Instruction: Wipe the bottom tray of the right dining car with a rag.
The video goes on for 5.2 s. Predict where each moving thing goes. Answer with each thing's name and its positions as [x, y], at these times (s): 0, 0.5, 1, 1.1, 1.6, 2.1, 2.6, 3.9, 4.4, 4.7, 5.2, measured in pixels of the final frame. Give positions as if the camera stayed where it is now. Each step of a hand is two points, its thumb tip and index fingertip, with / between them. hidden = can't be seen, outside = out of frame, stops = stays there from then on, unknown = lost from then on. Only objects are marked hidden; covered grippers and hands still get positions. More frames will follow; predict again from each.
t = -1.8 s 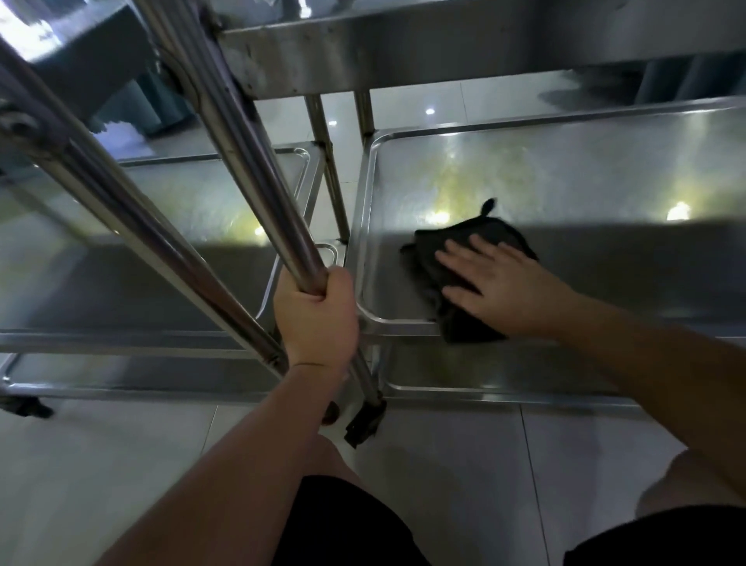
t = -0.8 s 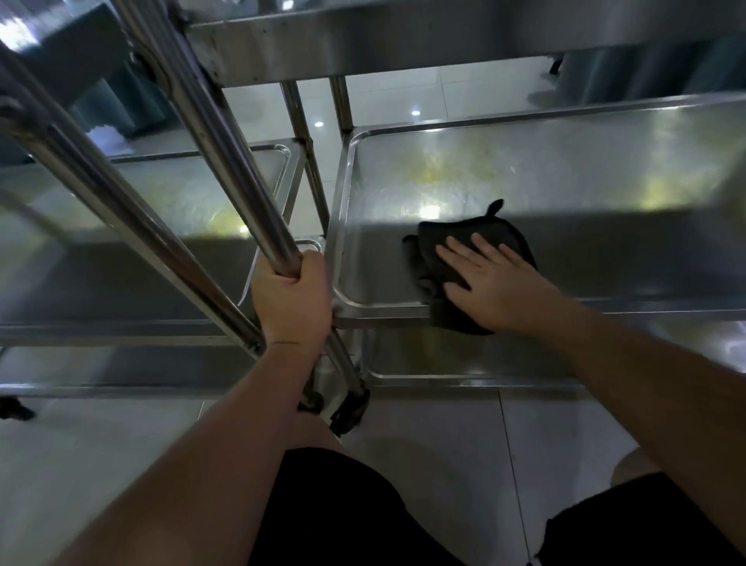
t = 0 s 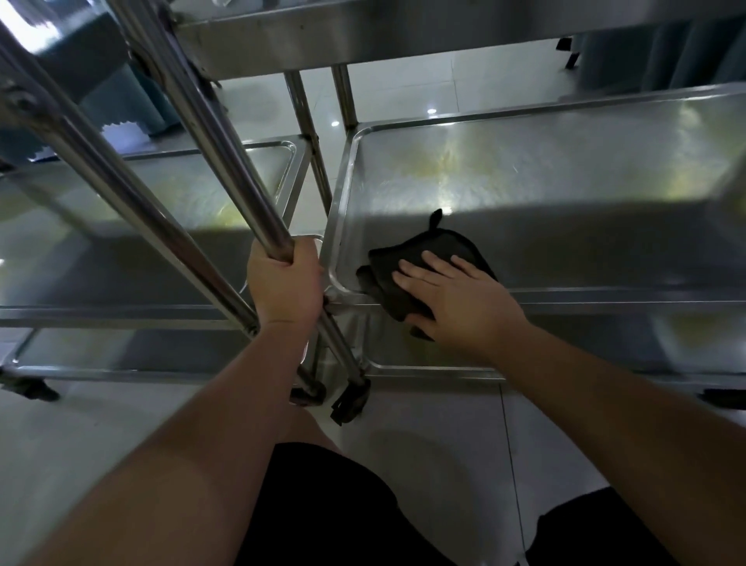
dark cleaning rag: [425, 271] [539, 270] [708, 276] [739, 275] outside outside outside outside [582, 213] [684, 209] [468, 223]
left hand: [303, 244]/[297, 250] [358, 365]/[333, 350] [588, 333]/[586, 281] [621, 331]/[616, 268] [715, 339]/[709, 266] [699, 340]/[697, 273] [689, 345]/[703, 273] [552, 295]/[515, 245] [508, 280]/[475, 246] [466, 274]/[444, 240] [413, 272]/[390, 243]
right hand: [404, 310]/[393, 266] [518, 315]/[508, 262] [679, 307]/[663, 256] [718, 296]/[689, 255] outside outside outside [730, 195]/outside [545, 210]/[549, 181] [636, 197]/[659, 176] [435, 229]/[439, 200]

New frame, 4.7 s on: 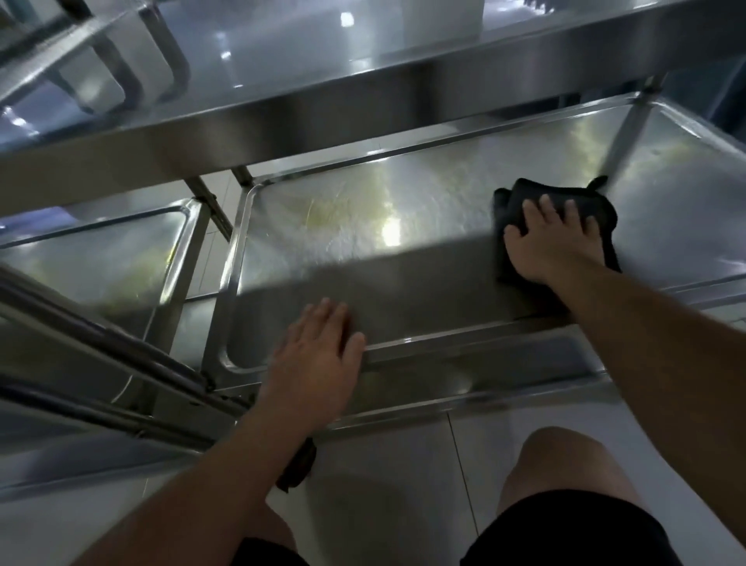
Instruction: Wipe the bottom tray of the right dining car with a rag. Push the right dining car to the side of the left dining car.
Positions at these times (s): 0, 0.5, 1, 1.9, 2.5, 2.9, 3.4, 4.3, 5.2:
dark cleaning rag: [555, 231] [361, 273] [441, 265] [388, 326] [497, 549] hidden hidden hidden hidden
left hand: [357, 332]/[338, 296] [308, 336]/[286, 305] [307, 336]/[284, 306] [302, 345]/[278, 310] [288, 486]/[293, 395] unknown
right hand: [511, 226]/[531, 201] [327, 286]/[332, 253] [398, 264]/[421, 235] [404, 364]/[353, 324] outside/[523, 526] unknown

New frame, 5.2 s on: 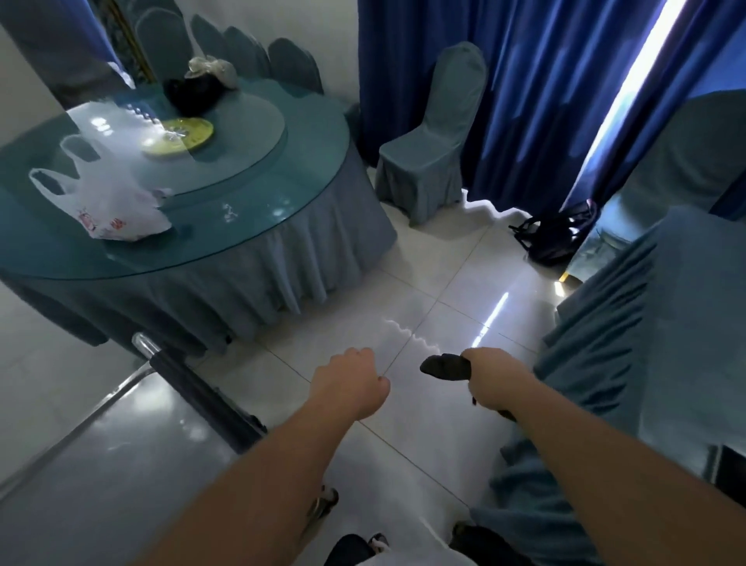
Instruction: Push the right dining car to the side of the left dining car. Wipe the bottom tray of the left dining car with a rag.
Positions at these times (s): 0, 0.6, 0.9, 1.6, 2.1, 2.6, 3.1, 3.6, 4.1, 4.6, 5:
dark cleaning rag: [452, 368] [367, 246] [293, 245] [118, 256] [37, 318] outside outside outside outside [39, 400] [102, 403]
left hand: [381, 374]/[368, 358] [323, 275]/[308, 276] [259, 274]/[242, 280] [108, 298]/[95, 316] [85, 352]/[75, 382] [70, 420]/[74, 446] [64, 404]/[88, 426] [54, 399]/[81, 414] [16, 377]/[45, 378] [88, 342]/[106, 341] [127, 357]/[148, 355]
right hand: [480, 381]/[466, 373] [387, 241]/[376, 245] [313, 235]/[303, 243] [134, 238]/[125, 251] [37, 296]/[37, 314] outside outside outside outside [17, 407]/[34, 401] [80, 409]/[101, 408]

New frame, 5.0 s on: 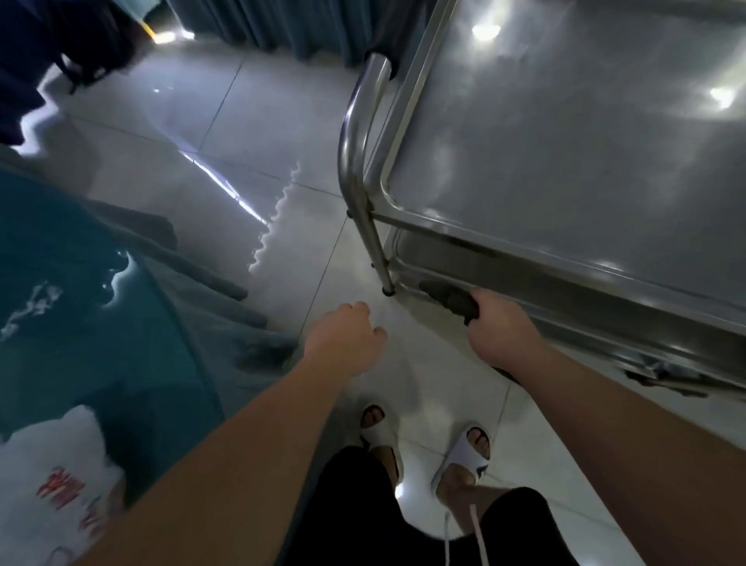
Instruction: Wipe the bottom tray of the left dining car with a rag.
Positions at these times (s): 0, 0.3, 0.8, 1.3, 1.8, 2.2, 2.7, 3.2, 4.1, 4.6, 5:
dark cleaning rag: [457, 301] [441, 253] [413, 251] [444, 184] [438, 198] [433, 173] [414, 237] [463, 273] [582, 314] [665, 345] [743, 371]
left hand: [379, 326]/[366, 314] [386, 280]/[366, 259] [386, 232]/[384, 234] [382, 234]/[378, 242] [379, 235]/[375, 244] [380, 236]/[378, 244] [380, 232]/[379, 241] [381, 233]/[380, 234] [521, 331]/[528, 302] [594, 357]/[608, 316] [614, 365]/[633, 324]
right hand: [477, 320]/[462, 303] [456, 272]/[446, 251] [391, 271]/[390, 247] [422, 189]/[435, 166] [422, 208]/[425, 182] [409, 176]/[414, 155] [390, 252]/[389, 227] [439, 290]/[440, 266] [554, 327]/[563, 303] [638, 354]/[648, 327] [719, 369]/[733, 349]

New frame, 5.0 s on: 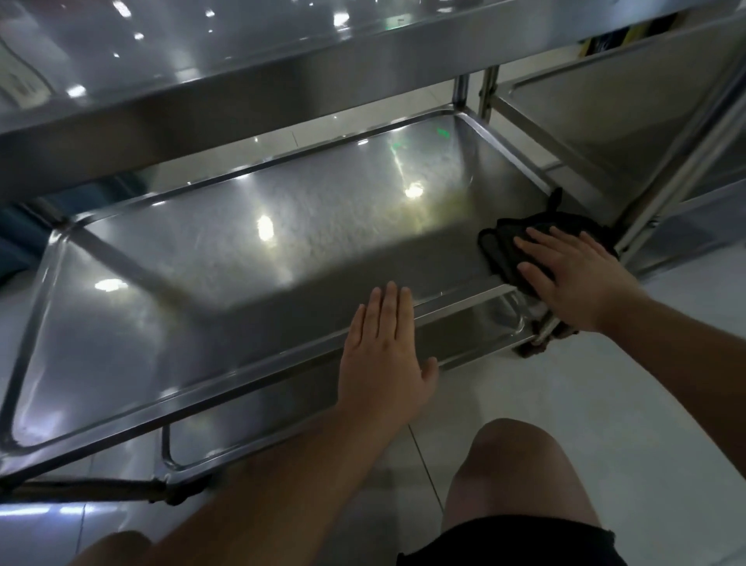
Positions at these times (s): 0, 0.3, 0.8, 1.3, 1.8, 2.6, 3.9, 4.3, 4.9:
dark cleaning rag: [545, 247] [559, 231] [505, 173] [488, 168] [480, 200] [541, 210] [417, 222] [232, 278] [285, 225]
left hand: [436, 351]/[401, 283] [437, 356]/[403, 286] [433, 368]/[404, 294] [429, 374]/[402, 300] [438, 346]/[405, 294] [439, 348]/[408, 289] [319, 398]/[298, 329] [256, 429]/[216, 369] [247, 425]/[202, 356]
right hand: [526, 264]/[519, 238] [524, 233]/[533, 211] [475, 174]/[481, 156] [456, 173]/[463, 152] [454, 210]/[451, 184] [505, 220]/[506, 195] [384, 227]/[392, 203] [197, 299]/[200, 266] [247, 240]/[267, 214]

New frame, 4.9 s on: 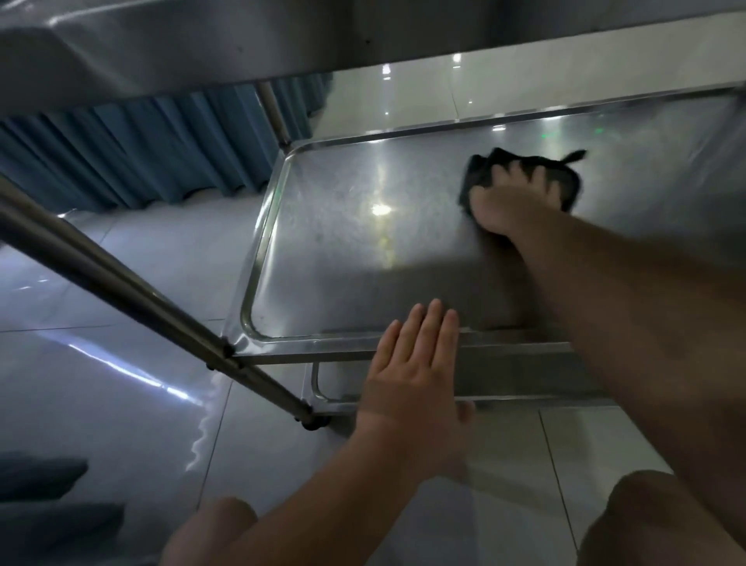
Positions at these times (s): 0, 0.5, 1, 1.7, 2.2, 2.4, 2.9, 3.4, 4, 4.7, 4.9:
dark cleaning rag: [520, 187] [496, 230] [408, 203] [596, 236] [521, 276] [522, 282] [502, 384] [442, 415] [363, 350] [355, 382] [391, 336]
left hand: [472, 388]/[449, 300] [465, 386]/[450, 304] [355, 317]/[327, 281] [357, 320]/[325, 282] [359, 324]/[328, 292] [355, 322]/[326, 295] [354, 317]/[335, 309] [365, 412]/[356, 357] [309, 437]/[304, 427] [298, 384]/[294, 393] [294, 389]/[291, 397]
right hand: [477, 193]/[495, 171] [465, 248]/[462, 215] [370, 213]/[380, 188] [544, 231]/[567, 207] [509, 305]/[482, 263] [503, 323]/[482, 263] [502, 402]/[462, 383] [431, 412]/[428, 420] [362, 341]/[359, 341] [343, 401]/[337, 378] [371, 344]/[376, 321]

